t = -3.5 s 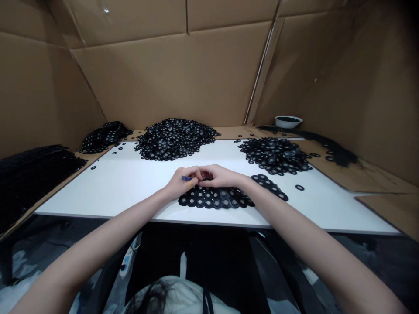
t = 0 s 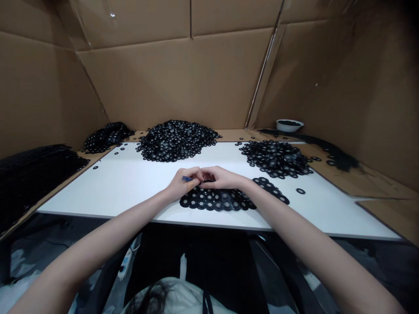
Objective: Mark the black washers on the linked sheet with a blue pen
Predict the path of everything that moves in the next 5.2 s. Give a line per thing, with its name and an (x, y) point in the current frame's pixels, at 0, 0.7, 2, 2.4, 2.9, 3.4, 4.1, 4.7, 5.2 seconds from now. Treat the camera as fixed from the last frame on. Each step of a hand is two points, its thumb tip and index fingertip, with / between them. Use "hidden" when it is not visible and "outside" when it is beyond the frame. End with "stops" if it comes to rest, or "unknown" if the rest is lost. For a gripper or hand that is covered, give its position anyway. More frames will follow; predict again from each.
blue pen: (187, 179) (185, 178) (177, 175) (184, 179) (185, 180) (187, 183) (187, 180) (184, 180) (181, 180)
left hand: (200, 180)/(202, 183) (199, 179)/(200, 182) (193, 178)/(194, 182) (197, 181)/(199, 184) (199, 180)/(200, 185) (201, 183)/(202, 190) (200, 179)/(202, 183) (200, 179)/(200, 183) (197, 181)/(198, 185)
right hand: (201, 187)/(207, 183) (201, 190)/(204, 183) (201, 190)/(202, 186) (201, 191)/(200, 185) (201, 190)/(202, 185) (202, 191)/(200, 187) (201, 193)/(200, 181) stops

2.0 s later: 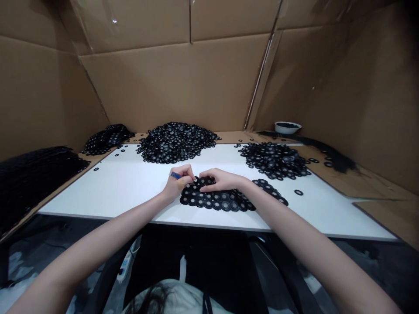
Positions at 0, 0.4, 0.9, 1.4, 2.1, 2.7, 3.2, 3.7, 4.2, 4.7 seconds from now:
blue pen: (177, 176) (184, 180) (185, 181) (187, 184) (187, 182) (184, 182) (181, 181) (184, 182) stops
left hand: (193, 179)/(194, 183) (197, 182)/(199, 186) (198, 182)/(200, 186) (201, 184)/(202, 191) (200, 180)/(202, 184) (200, 180)/(200, 184) (197, 182)/(198, 186) (198, 186)/(199, 189) stops
right hand: (201, 191)/(202, 187) (201, 192)/(200, 186) (201, 191)/(202, 187) (202, 192)/(200, 188) (201, 194)/(200, 182) (202, 193)/(200, 178) (202, 193)/(200, 179) stops

